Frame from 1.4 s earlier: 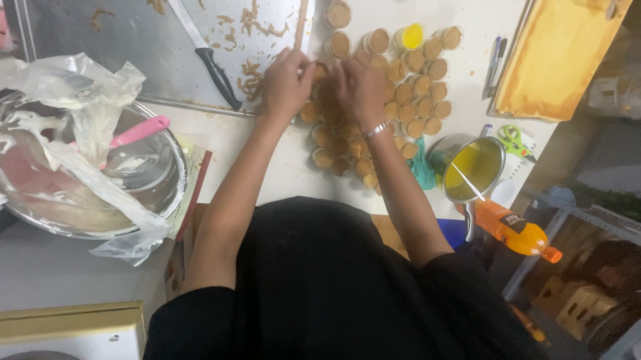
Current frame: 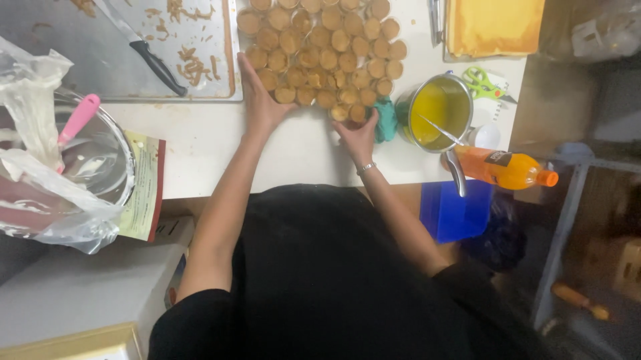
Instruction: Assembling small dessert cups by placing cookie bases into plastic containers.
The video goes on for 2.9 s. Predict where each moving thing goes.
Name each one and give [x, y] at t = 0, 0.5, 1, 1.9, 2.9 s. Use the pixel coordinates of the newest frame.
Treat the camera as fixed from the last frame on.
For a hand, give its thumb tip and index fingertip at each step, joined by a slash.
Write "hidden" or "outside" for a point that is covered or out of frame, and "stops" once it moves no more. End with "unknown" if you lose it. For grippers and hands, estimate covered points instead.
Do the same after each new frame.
bunch of small plastic cups with cookie bases: [320, 60] [329, 36] stops
left hand: [304, 104]/[239, 55] [290, 101]/[235, 59] [285, 108]/[229, 76] [280, 104]/[232, 74] [306, 57]/[292, 31]
right hand: [334, 123]/[375, 105] [357, 64]/[353, 52] [324, 1]/outside outside [371, 139]/[375, 135]

